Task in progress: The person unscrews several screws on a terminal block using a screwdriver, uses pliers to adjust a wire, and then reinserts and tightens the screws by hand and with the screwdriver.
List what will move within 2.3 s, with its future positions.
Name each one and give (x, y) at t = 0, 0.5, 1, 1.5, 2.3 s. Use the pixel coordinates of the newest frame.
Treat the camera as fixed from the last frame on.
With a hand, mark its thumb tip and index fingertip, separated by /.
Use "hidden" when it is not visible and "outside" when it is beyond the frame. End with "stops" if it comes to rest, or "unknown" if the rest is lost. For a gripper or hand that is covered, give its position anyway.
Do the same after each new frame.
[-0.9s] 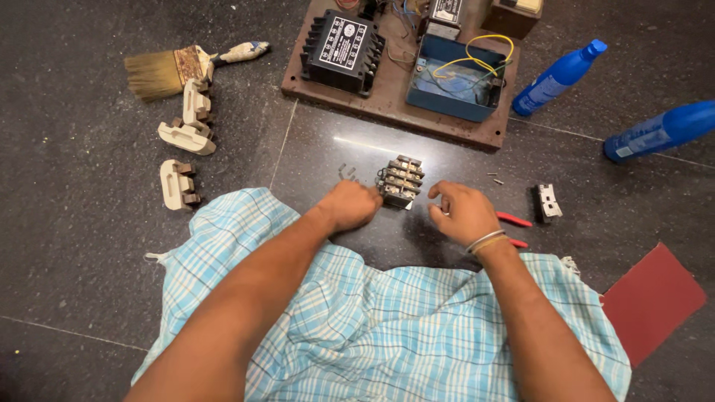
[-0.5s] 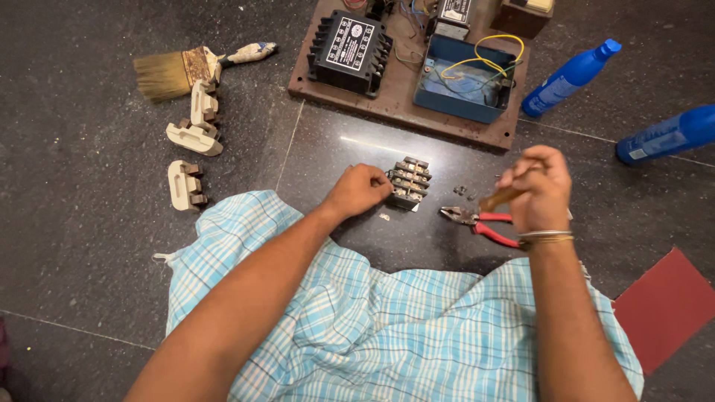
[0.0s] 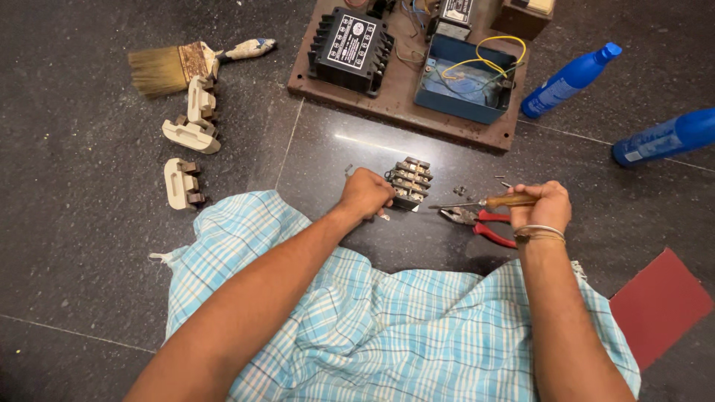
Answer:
screwdriver with amber-brown handle: (489, 202) (489, 204) (478, 223) (471, 236) (460, 254)
left hand: (392, 192)/(390, 201) (394, 188)/(393, 193) (398, 188)/(389, 194) (371, 215)/(362, 218) (403, 203)/(409, 162)
right hand: (533, 189)/(547, 190) (525, 185)/(538, 174) (491, 182)/(495, 173) (447, 208)/(444, 204) (431, 199)/(426, 203)

